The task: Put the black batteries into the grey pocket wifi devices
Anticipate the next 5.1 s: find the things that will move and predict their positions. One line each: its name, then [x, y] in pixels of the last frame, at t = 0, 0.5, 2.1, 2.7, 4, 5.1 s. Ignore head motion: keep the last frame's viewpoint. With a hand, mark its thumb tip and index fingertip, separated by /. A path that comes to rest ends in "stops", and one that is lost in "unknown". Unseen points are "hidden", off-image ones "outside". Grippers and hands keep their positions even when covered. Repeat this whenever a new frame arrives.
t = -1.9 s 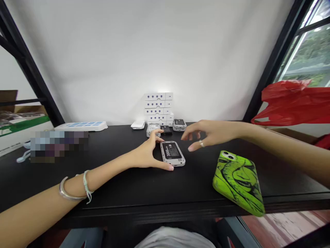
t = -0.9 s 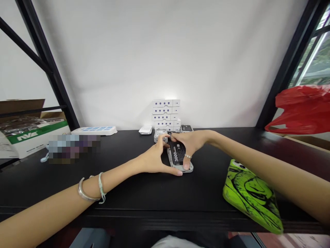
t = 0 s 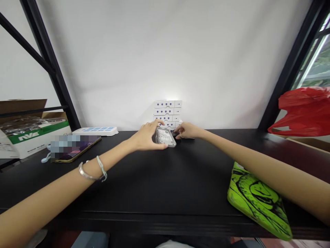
grey pocket wifi device: [189, 131] [189, 131] [177, 165] [178, 164] [166, 131] [165, 130]
grey pocket wifi device: [189, 136] [189, 136] [189, 136] hidden [191, 136] [176, 163]
black battery: [189, 129] [188, 129] [174, 157] [179, 135] [176, 133] [176, 133]
black battery: hidden hidden [188, 133] hidden [191, 134] [175, 160]
left hand: [168, 147]/[166, 127] [163, 138]/[163, 125] [176, 180]/[173, 140] [176, 180]/[171, 139] [164, 132]/[156, 115] [174, 181]/[170, 139]
right hand: [177, 140]/[174, 136] [188, 137]/[187, 121] [183, 176]/[175, 149] [182, 135]/[183, 133] [196, 143]/[192, 137] [177, 175]/[171, 154]

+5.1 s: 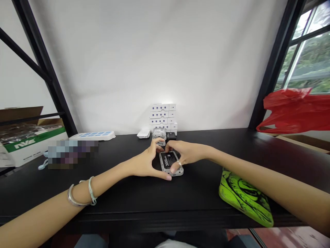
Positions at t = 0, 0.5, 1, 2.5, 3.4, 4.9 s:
grey pocket wifi device: [171, 163] [174, 166] [171, 161] [158, 129] [160, 140] [172, 163]
black battery: [169, 160] [172, 156] [181, 133] [172, 134] [172, 134] [170, 159]
left hand: [169, 180]/[164, 141] [173, 181]/[168, 144] [169, 176]/[162, 140] [146, 142]/[143, 144] [154, 136]/[146, 142] [172, 176]/[164, 142]
right hand: [172, 174]/[167, 154] [176, 170]/[170, 149] [180, 132]/[179, 124] [202, 140]/[207, 140] [188, 134]/[194, 136] [177, 170]/[174, 157]

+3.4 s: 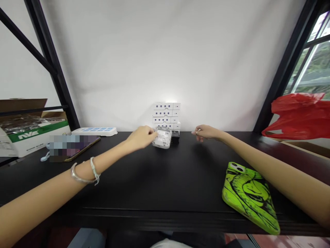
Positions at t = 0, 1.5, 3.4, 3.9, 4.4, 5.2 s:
grey pocket wifi device: [162, 131] [162, 131] [171, 161] [174, 162] [174, 161] [196, 146]
grey pocket wifi device: [162, 138] [174, 162] hidden hidden [187, 135] [187, 135]
black battery: [174, 134] [174, 134] hidden [173, 144] [173, 158] [196, 144]
black battery: [175, 133] [172, 158] hidden hidden [187, 133] [187, 133]
left hand: [157, 134]/[149, 140] [174, 176]/[167, 141] [171, 159]/[159, 157] [173, 174]/[169, 141] [174, 173]/[167, 139] [161, 134]/[156, 139]
right hand: [191, 134]/[197, 137] [179, 170]/[176, 157] unknown

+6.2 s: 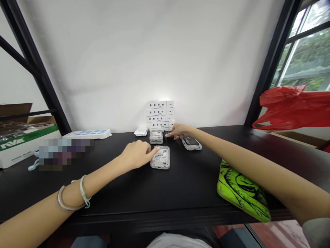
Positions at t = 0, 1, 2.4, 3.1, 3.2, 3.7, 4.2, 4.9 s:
grey pocket wifi device: [160, 157] [164, 158] [181, 128] hidden hidden hidden [181, 129] [181, 129]
grey pocket wifi device: [156, 136] [156, 136] [156, 136] [158, 152] [162, 159] [164, 161] [166, 159] [168, 158]
black battery: [169, 134] [163, 154] [181, 127] hidden hidden hidden [181, 127] [181, 127]
black battery: hidden hidden [168, 136] [168, 136] [169, 136] [170, 144] [169, 169] [167, 152]
left hand: [158, 149]/[147, 157] [163, 172]/[156, 133] [154, 132]/[148, 141] [151, 150]/[145, 157] [156, 154]/[147, 161] [163, 177]/[161, 138] [165, 175]/[160, 137] [168, 174]/[160, 138]
right hand: [165, 138]/[171, 136] [166, 157]/[161, 147] [186, 134]/[183, 129] [171, 143]/[169, 136] [172, 143]/[169, 135] [175, 153]/[168, 135] [173, 167]/[166, 157] [163, 147]/[164, 144]

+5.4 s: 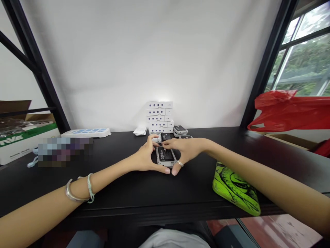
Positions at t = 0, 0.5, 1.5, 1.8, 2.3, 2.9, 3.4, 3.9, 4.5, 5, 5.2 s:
grey pocket wifi device: [166, 157] [177, 145] [189, 139] [189, 140] [189, 140] [189, 140] [189, 140] [189, 140] [189, 140] [176, 152] [168, 158]
grey pocket wifi device: [156, 138] [156, 138] [156, 138] [158, 141] [166, 156] [168, 160] [170, 154] [178, 125] stops
black battery: [166, 154] [176, 143] [188, 137] [189, 138] [189, 138] [189, 138] [189, 138] [189, 138] [188, 137] [173, 146] [162, 152]
black battery: [167, 136] [167, 136] [167, 136] [167, 136] [168, 136] [166, 152] [169, 152] [178, 124] stops
left hand: [167, 172]/[160, 137] [168, 170]/[159, 137] [157, 144]/[157, 131] [156, 149]/[156, 132] [163, 169]/[164, 137] [166, 173]/[157, 130] [166, 166]/[157, 130] [164, 153]/[160, 145] [166, 152]/[162, 148] [170, 167]/[163, 138] [170, 174]/[163, 137]
right hand: [174, 172]/[163, 153] [184, 158]/[169, 139] [188, 145]/[181, 132] [173, 142]/[168, 132] [168, 143]/[164, 134] [168, 161]/[160, 147] [179, 166]/[161, 144] [181, 131]/[177, 124] [181, 140]/[188, 131] [167, 155]/[170, 138] [157, 162]/[162, 147]

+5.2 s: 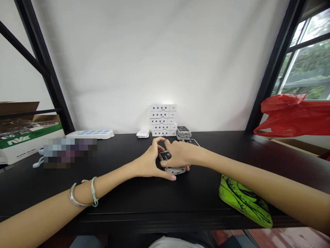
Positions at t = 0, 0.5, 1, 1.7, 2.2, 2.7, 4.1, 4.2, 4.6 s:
grey pocket wifi device: [192, 143] [192, 143] [192, 143] [192, 143] [192, 143] [193, 146] [172, 161] stops
grey pocket wifi device: [172, 163] [173, 163] [170, 161] [168, 160] [169, 159] [160, 140] stops
black battery: [191, 142] [191, 142] [191, 142] [191, 142] [191, 142] [195, 143] [170, 154] [171, 145] [175, 139]
black battery: [167, 156] [171, 160] [171, 146] [173, 138] [172, 139] [172, 139] hidden hidden hidden
left hand: [174, 179]/[167, 141] [174, 176]/[165, 139] [172, 173]/[159, 136] [172, 173]/[160, 137] [176, 171]/[165, 139] [163, 146]/[156, 125] [174, 176]/[161, 138] stops
right hand: [161, 166]/[165, 150] [161, 166]/[168, 155] [173, 148]/[169, 137] [171, 143]/[170, 139] [176, 136]/[174, 130] [196, 154]/[192, 143] [172, 155]/[166, 140] [172, 145]/[169, 137] [175, 142]/[171, 138]

